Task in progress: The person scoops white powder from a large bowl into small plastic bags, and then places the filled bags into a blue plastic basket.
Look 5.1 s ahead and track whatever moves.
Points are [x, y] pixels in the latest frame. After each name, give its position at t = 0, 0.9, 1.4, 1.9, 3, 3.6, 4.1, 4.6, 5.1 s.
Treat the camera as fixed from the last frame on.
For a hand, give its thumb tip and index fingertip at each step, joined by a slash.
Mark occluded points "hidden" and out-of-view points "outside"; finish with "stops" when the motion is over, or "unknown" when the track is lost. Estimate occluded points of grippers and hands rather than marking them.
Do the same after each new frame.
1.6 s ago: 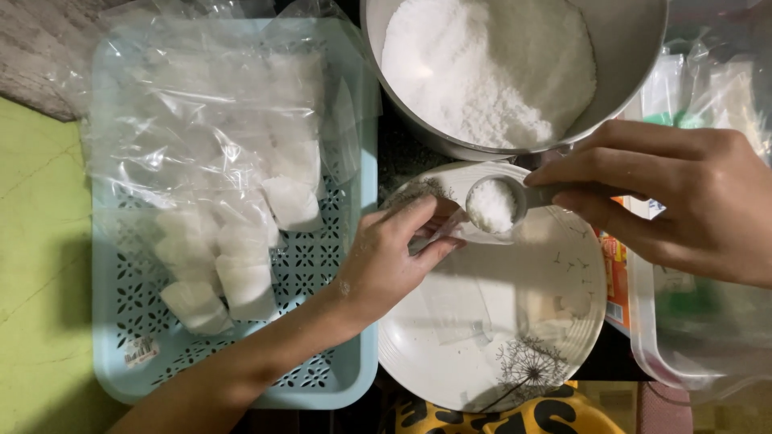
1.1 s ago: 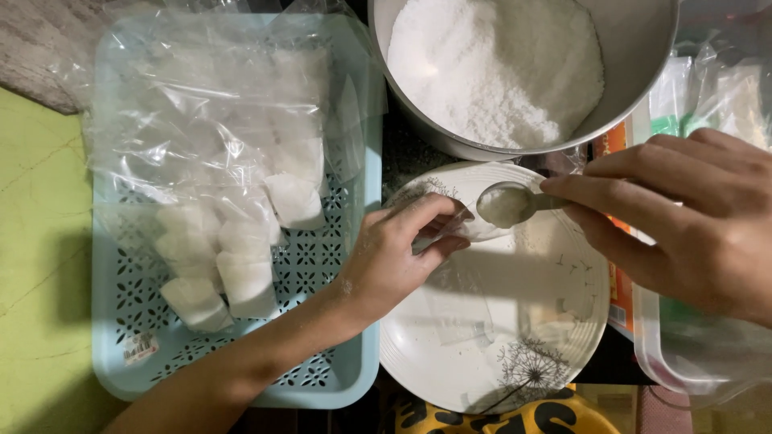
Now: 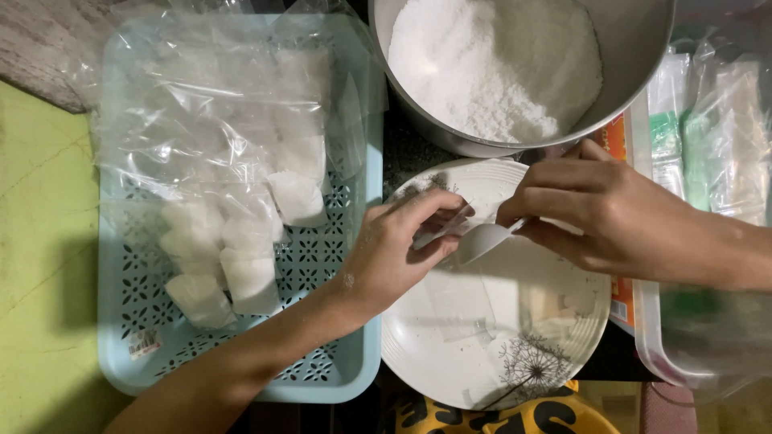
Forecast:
gray plastic measuring spoon: [507, 231] [509, 262] [512, 252] [491, 16] [543, 139] [547, 179] [539, 180] [531, 190] [527, 203]
left hand: [460, 243]/[462, 211] [457, 245]/[467, 213] [471, 244]/[470, 208] [469, 247]/[469, 211] [465, 241]/[465, 207] [463, 243]/[443, 217] [463, 242]/[450, 215] stops
right hand: [520, 237]/[503, 223] [514, 268]/[472, 209] [516, 268]/[485, 198] [507, 9]/[499, 3] [561, 176]/[546, 127] [562, 197]/[546, 164] [550, 187]/[546, 157] [547, 186]/[546, 164] [542, 196]/[541, 186]

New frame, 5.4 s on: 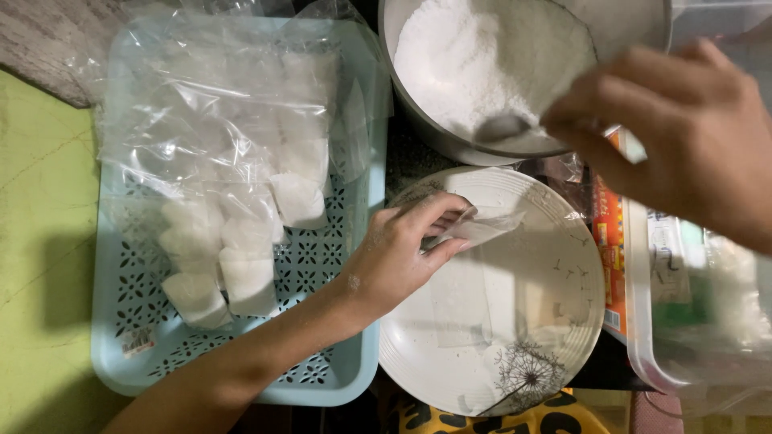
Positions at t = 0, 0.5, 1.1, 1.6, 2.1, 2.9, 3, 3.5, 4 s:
gray plastic measuring spoon: [537, 124] [491, 90] [550, 108] [556, 196] [545, 188] [533, 204] [522, 214] [518, 229] [515, 239]
small clear plastic bag: [468, 271] [467, 268] [467, 271] [470, 273] [469, 273] [465, 276] [463, 278] [456, 276] [456, 254]
left hand: [472, 248]/[466, 214] [468, 247]/[468, 214] [468, 245]/[468, 214] [466, 246]/[461, 209] [463, 243]/[463, 218] [471, 239]/[464, 225] [473, 237]/[469, 226] [466, 242]/[478, 227] [470, 242]/[478, 222]
right hand: [551, 124]/[556, 123] [508, 81]/[500, 84] [568, 115]/[559, 107] [564, 219]/[547, 182] [558, 194]/[550, 160] [566, 199]/[550, 192] [542, 225]/[548, 198] [506, 240]/[499, 233] [507, 243]/[492, 235]

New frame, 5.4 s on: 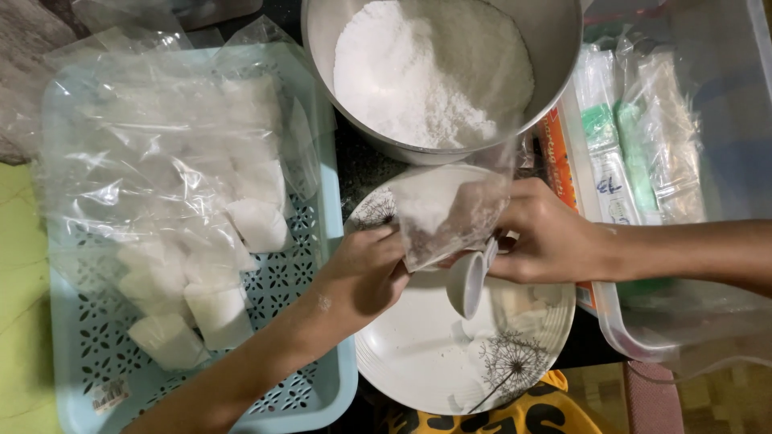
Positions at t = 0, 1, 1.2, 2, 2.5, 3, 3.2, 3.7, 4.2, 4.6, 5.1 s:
gray plastic measuring spoon: [482, 263] [445, 246] [444, 249] [488, 271] [486, 246] [480, 236] [482, 246] [491, 254] [491, 225] [464, 64] [425, 76]
small clear plastic bag: [449, 217] [434, 256] [429, 259] [417, 261] [415, 258] [414, 262] [411, 261] [413, 262] [417, 261] [426, 254] [420, 253]
left hand: [409, 267]/[428, 249] [432, 257]/[437, 240] [432, 248]/[434, 238] [427, 256]/[426, 250] [422, 252]/[419, 240] [423, 256]/[409, 251] [418, 243]/[412, 236] [426, 253]/[415, 231] [424, 253]/[418, 232] [436, 263]/[419, 243] [431, 259]/[413, 242]
right hand: [456, 260]/[442, 242] [459, 247]/[421, 230] [435, 272]/[416, 240] [477, 284]/[451, 236] [464, 262]/[452, 217] [466, 250]/[452, 213] [475, 213]/[450, 214] [478, 258]/[457, 216] [484, 230]/[463, 198] [467, 97]/[474, 53] [421, 74]/[430, 74]

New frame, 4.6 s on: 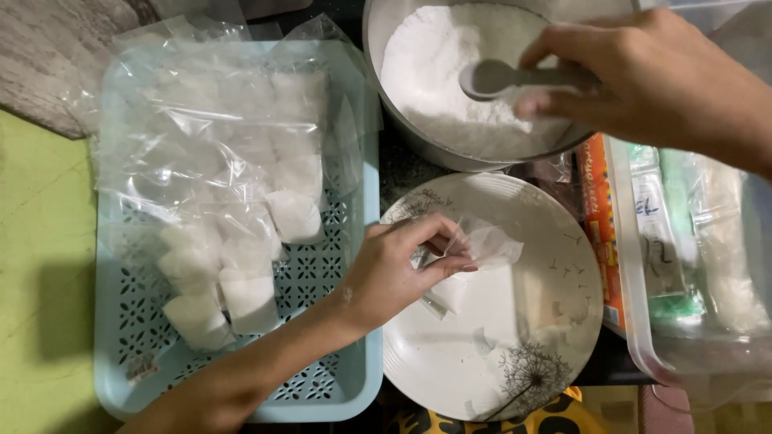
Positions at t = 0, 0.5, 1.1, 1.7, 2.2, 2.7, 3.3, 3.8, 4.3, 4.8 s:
gray plastic measuring spoon: [521, 77] [473, 85] [496, 104] [539, 176] [550, 175] [548, 186] [513, 208] [527, 229] [554, 234] [476, 65]
left hand: [477, 270]/[463, 250] [472, 266]/[456, 248] [470, 259]/[456, 239] [463, 254]/[460, 227] [468, 255]/[458, 233] [469, 259]/[460, 232] [471, 256]/[459, 228] [459, 247]/[459, 225] [465, 247]/[465, 232] [475, 259]/[467, 244]
right hand: [522, 110]/[531, 67] [471, 82]/[477, 83] [514, 106]/[503, 101] [556, 205]/[532, 159] [555, 191]/[545, 145] [558, 200]/[541, 158] [582, 198]/[515, 197] [530, 243]/[505, 205] [538, 233]/[516, 209] [498, 46]/[486, 58]

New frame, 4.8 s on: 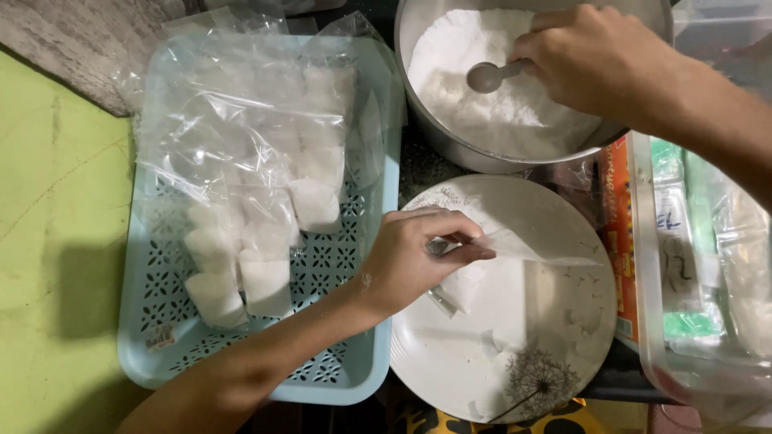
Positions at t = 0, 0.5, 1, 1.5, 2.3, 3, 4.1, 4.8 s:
gray plastic measuring spoon: [507, 70] [519, 131] [564, 137] [576, 171] [591, 210] [585, 185] [553, 218] [558, 246]
small clear plastic bag: [489, 256] [490, 238] [479, 260] [482, 263] [481, 260] [485, 247] [476, 259] [481, 257]
left hand: [494, 258]/[486, 244] [488, 246]/[476, 234] [475, 233]/[489, 225] [476, 244]/[475, 229] [489, 241]/[478, 236] [489, 243]/[479, 227] [482, 246]/[478, 224] [487, 253]/[491, 238]
right hand: [531, 52]/[517, 63] [534, 134]/[531, 121] [578, 145]/[567, 124] [600, 184]/[572, 158] [626, 230]/[602, 186] [617, 200]/[600, 155] [545, 257]/[537, 168] [529, 258]/[510, 238]

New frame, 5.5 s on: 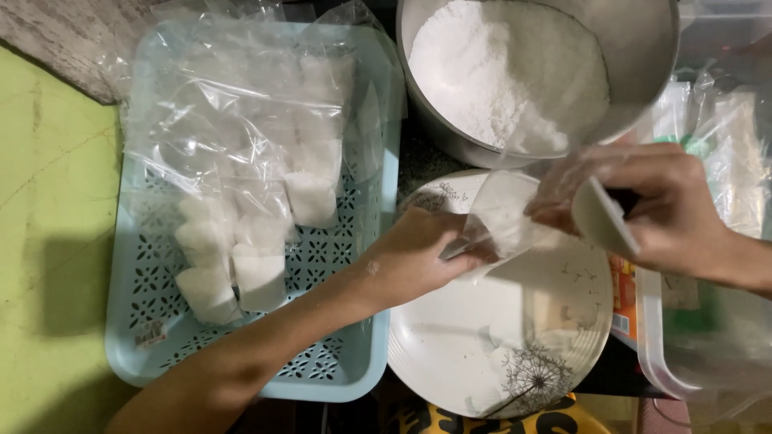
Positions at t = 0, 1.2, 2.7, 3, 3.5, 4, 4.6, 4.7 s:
gray plastic measuring spoon: [613, 215] [638, 157] [587, 188] [547, 222] [521, 239] [501, 241] [510, 241] [509, 240]
small clear plastic bag: [513, 207] [534, 189] [303, 211] [304, 214] [309, 216] stops
left hand: [490, 259]/[490, 253] [456, 243]/[481, 216] [301, 207]/[306, 205] [272, 189]/[293, 179] [408, 155]/[398, 146] [495, 321]/[473, 291] [487, 292]/[492, 274] [487, 289]/[492, 274]
right hand: [551, 226]/[548, 217] [572, 194]/[561, 188] [554, 205]/[529, 195] [542, 239]/[514, 218] [530, 255]/[535, 236] [532, 245]/[551, 237] [671, 162]/[666, 152] [654, 181]/[650, 136]

